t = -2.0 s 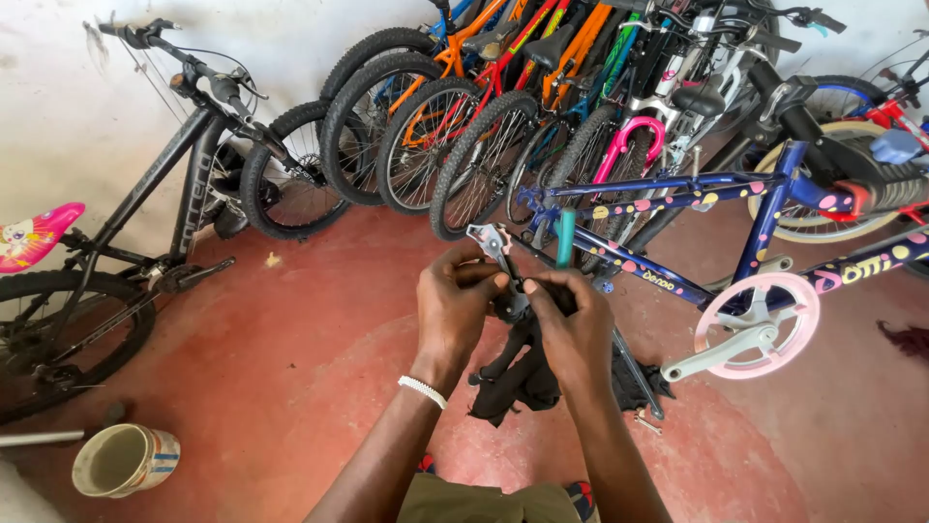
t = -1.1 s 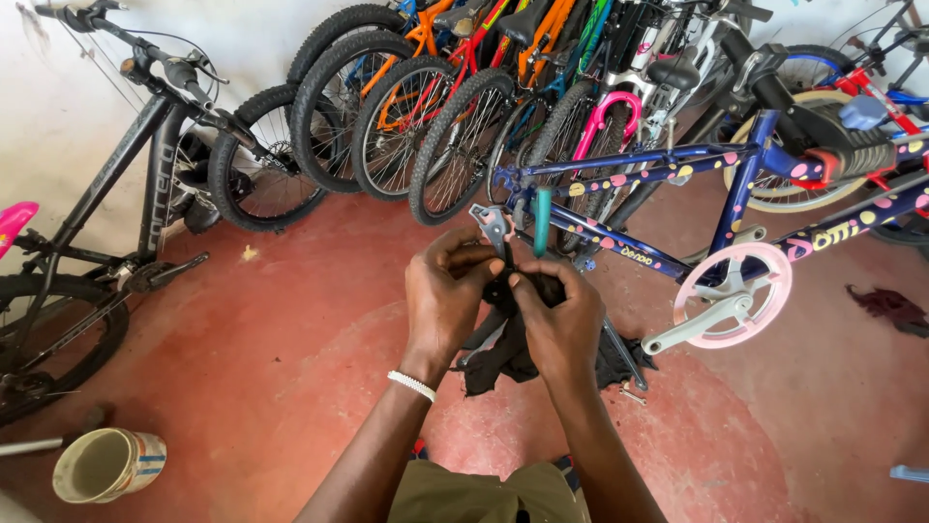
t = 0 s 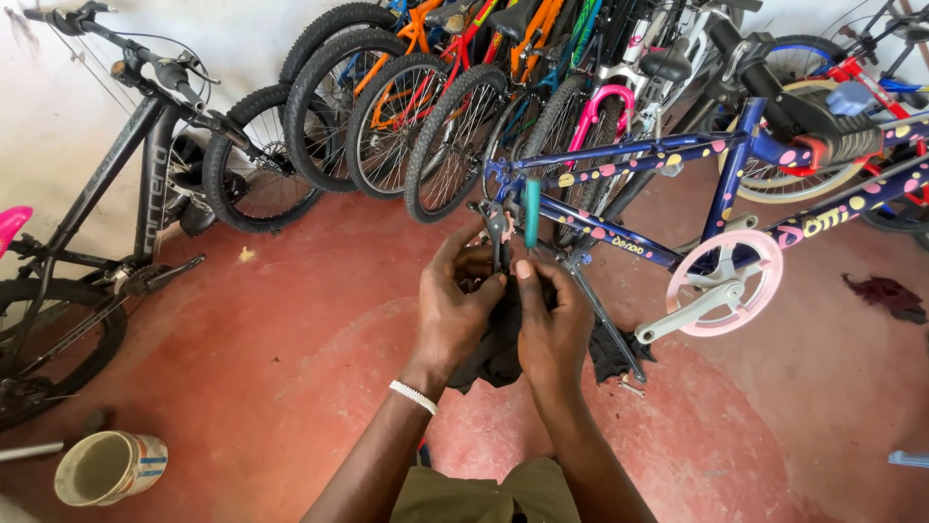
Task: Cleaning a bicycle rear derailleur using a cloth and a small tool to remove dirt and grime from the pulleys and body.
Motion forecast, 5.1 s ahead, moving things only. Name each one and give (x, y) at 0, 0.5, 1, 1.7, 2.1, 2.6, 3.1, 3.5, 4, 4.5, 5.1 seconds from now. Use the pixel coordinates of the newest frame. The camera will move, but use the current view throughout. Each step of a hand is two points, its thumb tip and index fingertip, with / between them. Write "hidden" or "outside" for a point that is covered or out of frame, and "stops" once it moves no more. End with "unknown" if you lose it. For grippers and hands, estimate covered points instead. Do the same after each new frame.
black rear derailleur: (495, 247) (482, 245) (461, 238) (447, 232) (449, 233) (453, 233) (447, 229) (439, 231) (442, 230) (440, 228) (435, 236)
black cleaning cloth: (493, 346) (490, 341) (488, 304) (464, 298) (471, 309) (470, 306) (468, 310) (460, 300) (459, 302) (459, 305) (455, 313)
teal T-handle wrench: (531, 224) (534, 219) (537, 225) (550, 301) (535, 314) (498, 317) (518, 335) (515, 332) (506, 331) (507, 331) (529, 342)
left hand: (507, 280)/(487, 220) (484, 275)/(473, 215) (466, 251)/(450, 214) (450, 237)/(435, 194) (450, 242)/(437, 197) (453, 245)/(442, 200) (449, 240)/(437, 203) (438, 240)/(428, 202) (440, 242)/(434, 205) (434, 237)/(430, 207) (434, 238)/(430, 214)
right hand: (524, 260)/(521, 260) (533, 241)/(561, 230) (531, 231)/(551, 202) (569, 329)/(586, 289) (548, 348)/(568, 310) (489, 329)/(505, 316) (519, 349)/(526, 341) (517, 349)/(520, 342) (502, 349)/(504, 334) (510, 349)/(516, 343) (540, 358)/(551, 348)

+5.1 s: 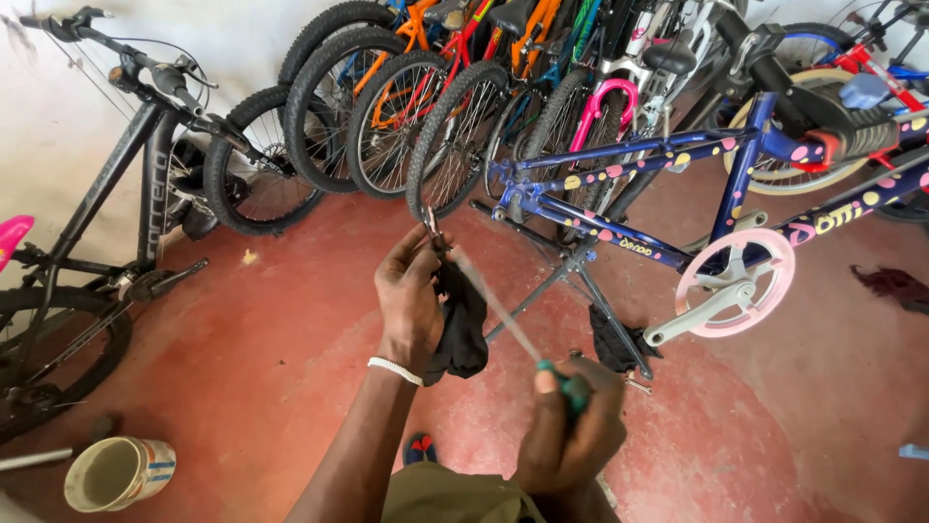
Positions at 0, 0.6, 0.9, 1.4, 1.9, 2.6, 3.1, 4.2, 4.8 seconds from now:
black rear derailleur: (438, 247) (464, 258) (463, 259) (435, 256) (435, 254) (451, 247) (481, 260) (483, 261) (477, 275)
black cleaning cloth: (460, 325) (466, 346) (462, 333) (454, 329) (456, 318) (455, 323) (469, 354) (466, 357) (473, 349)
teal T-handle wrench: (539, 362) (511, 270) (511, 255) (506, 324) (515, 354) (513, 348) (502, 361) (563, 361) (546, 372)
left hand: (437, 249)/(432, 224) (465, 270)/(458, 235) (448, 254)/(459, 234) (433, 240)/(436, 265) (425, 236)/(451, 252) (450, 250)/(442, 262) (495, 282)/(485, 279) (478, 287)/(477, 251) (470, 280)/(464, 244)
right hand: (550, 378)/(561, 367) (476, 271)/(484, 263) (484, 259)/(487, 252) (493, 333)/(492, 307) (505, 364)/(503, 339) (504, 354)/(495, 334) (488, 325)/(496, 283) (491, 305)/(493, 326) (504, 291)/(506, 309)

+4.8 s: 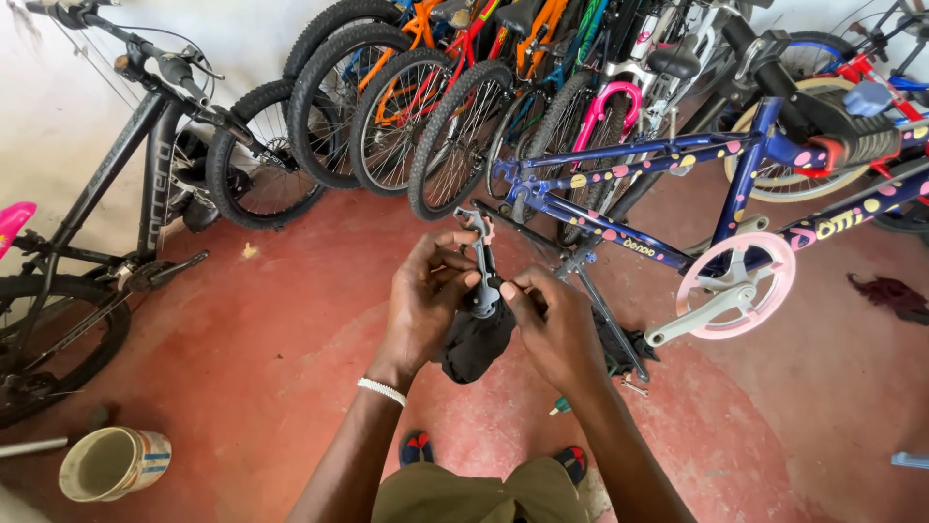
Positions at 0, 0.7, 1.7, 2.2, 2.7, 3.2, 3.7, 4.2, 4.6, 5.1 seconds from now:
black rear derailleur: (482, 267) (478, 231) (498, 223) (504, 221) (512, 245) (480, 256) (483, 259) (486, 255) (498, 246) (504, 241)
black cleaning cloth: (476, 340) (476, 307) (482, 332) (476, 329) (489, 361) (472, 386) (470, 384) (475, 371) (484, 353) (495, 321)
teal T-handle wrench: (549, 363) (550, 342) (524, 293) (534, 299) (536, 282) (527, 297) (519, 312) (511, 327) (513, 323) (516, 318)
left hand: (475, 272)/(470, 236) (462, 225)/(469, 207) (488, 236)/(488, 201) (504, 238)/(502, 238) (489, 242)/(489, 247) (456, 241)/(452, 265) (480, 249)/(473, 269) (471, 250)/(465, 271) (472, 251)/(472, 227) (494, 243)/(502, 248)
right hand: (509, 283)/(510, 300) (516, 267)/(507, 288) (501, 246)/(505, 231) (499, 251)/(512, 234) (511, 268)/(513, 302) (476, 298)/(497, 265) (474, 302)/(486, 298) (484, 298)/(485, 315) (488, 265)/(528, 229) (509, 258)/(527, 222)

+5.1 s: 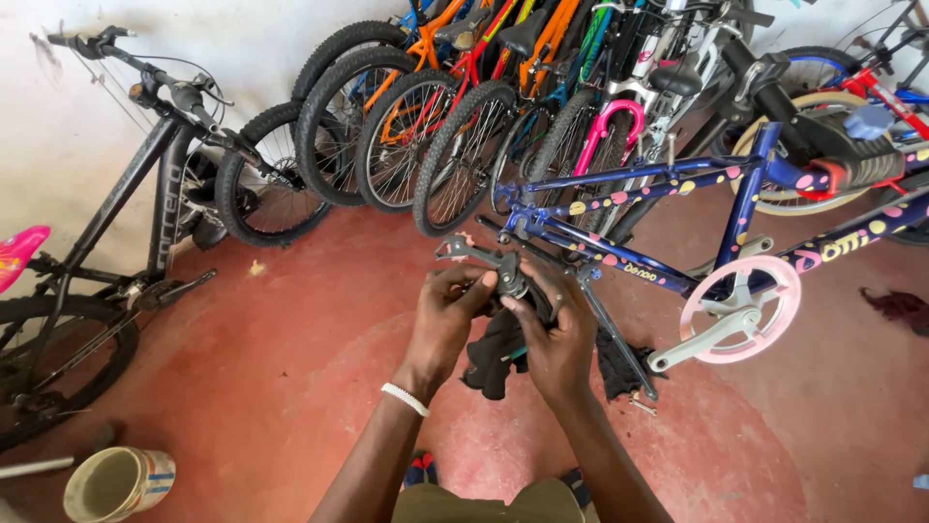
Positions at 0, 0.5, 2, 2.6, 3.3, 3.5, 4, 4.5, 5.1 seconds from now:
black rear derailleur: (502, 273) (482, 272) (495, 286) (490, 280) (492, 278) (494, 291) (485, 278) (484, 277) (501, 244)
black cleaning cloth: (493, 356) (479, 361) (483, 374) (490, 382) (494, 348) (489, 358) (478, 371) (483, 360) (488, 367)
teal T-handle wrench: (514, 353) hidden hidden hidden (528, 357) (522, 363) (525, 334) (530, 366) (532, 267)
left hand: (493, 275)/(501, 279) (449, 265)/(455, 278) (467, 281)/(461, 272) (468, 277)/(473, 274) (481, 272)/(476, 270) (483, 279)/(475, 274) (455, 267)/(450, 267) (467, 264)/(467, 267) (506, 266)/(499, 256)
right hand: (507, 292)/(525, 256) (487, 297)/(505, 252) (499, 308)/(518, 287) (512, 292)/(523, 291) (533, 279)/(523, 288) (528, 284)/(520, 291) (486, 295)/(504, 277) (501, 277)/(522, 290) (515, 241)/(513, 254)

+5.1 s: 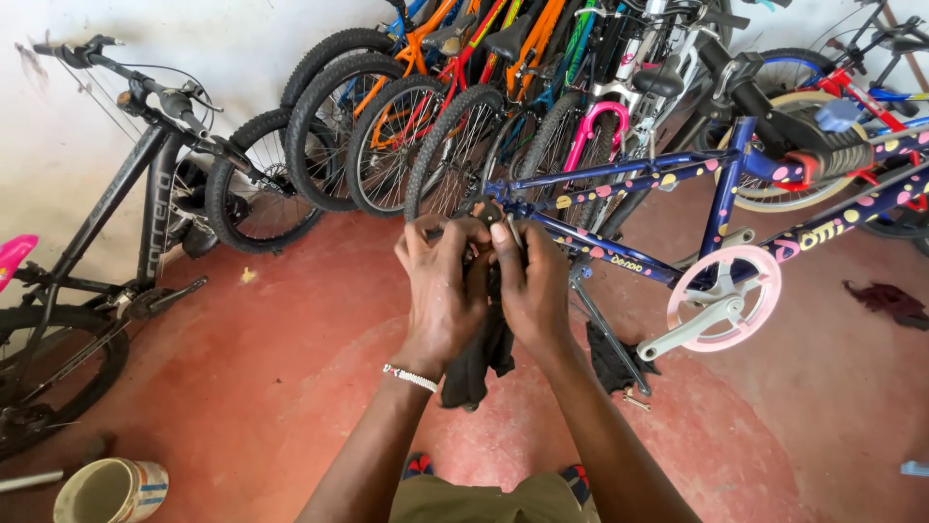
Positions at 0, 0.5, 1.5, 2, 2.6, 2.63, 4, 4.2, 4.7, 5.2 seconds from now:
black rear derailleur: (488, 232) (506, 231) (528, 264) (531, 254) (516, 292) (511, 292) (502, 249) (502, 249) (499, 272) (475, 237)
black cleaning cloth: (478, 352) (482, 346) (495, 337) (490, 334) (477, 367) (475, 367) (482, 336) (479, 345) (528, 328) (472, 332)
teal T-handle wrench: (518, 254) (521, 288) (513, 326) (513, 314) (599, 298) (597, 298) (578, 256) (580, 248) (549, 208) (526, 321)
left hand: (493, 254)/(486, 244) (501, 251)/(513, 253) (509, 261)/(494, 261) (464, 216)/(460, 227) (399, 222)/(399, 235) (396, 218)/(396, 232) (450, 203)/(447, 202) (450, 205)/(444, 205) (493, 229)/(508, 229) (460, 215)/(468, 235)
right hand: (501, 229)/(499, 243) (516, 235)/(514, 253) (564, 241)/(540, 275) (559, 211)/(544, 232) (598, 239)/(551, 282) (595, 239)/(550, 281) (570, 205)/(526, 241) (573, 202)/(532, 239) (498, 197)/(491, 225) (485, 258)/(516, 227)

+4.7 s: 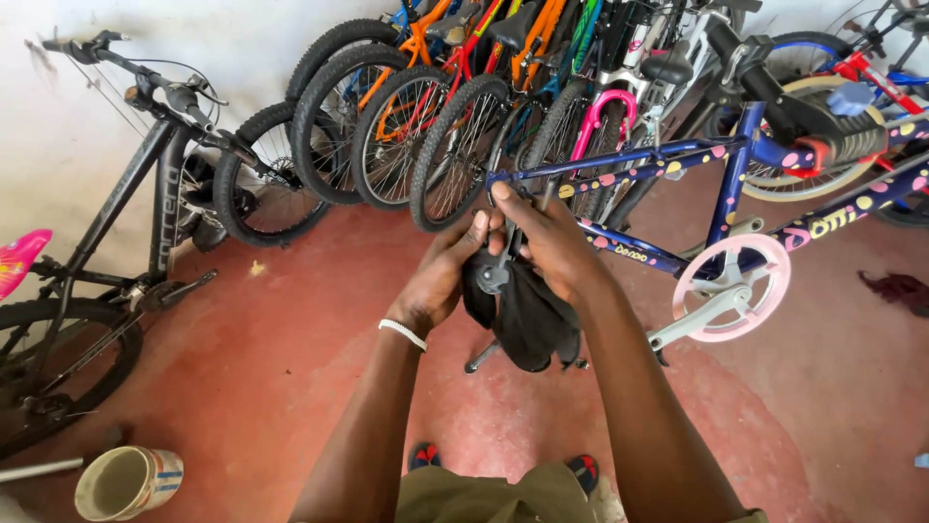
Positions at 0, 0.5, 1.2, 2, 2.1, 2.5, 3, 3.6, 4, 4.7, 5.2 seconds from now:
black rear derailleur: (498, 261) (474, 227) (462, 242) (439, 227) (446, 237) (436, 255) (445, 259) (446, 281) (442, 286) stops
black cleaning cloth: (527, 317) (472, 321) (468, 359) (469, 354) (451, 348) (436, 314) (435, 376) (457, 361) (454, 375) (460, 372) (463, 367)
teal T-handle wrench: (547, 196) (524, 310) (515, 292) (551, 307) (556, 309) (529, 320) (501, 332) (507, 346) (506, 347) (506, 369) (493, 374)
left hand: (491, 218)/(507, 218) (458, 204)/(468, 224) (436, 209)/(446, 233) (432, 194)/(441, 219) (447, 200)/(449, 225) (436, 214)/(442, 230) (433, 226)/(443, 219) (425, 293)/(425, 255) (425, 265)/(426, 256) (443, 282)/(424, 267) (436, 254)/(442, 255)
right hand: (495, 185)/(490, 214) (482, 247)/(515, 216) (480, 265)/(488, 289) (457, 277)/(473, 288) (437, 270)/(472, 243) (443, 272)/(455, 287) (463, 262)/(453, 277) (473, 302)/(460, 295) (462, 299)/(447, 299) (473, 314)/(461, 297) (472, 281)/(465, 277)

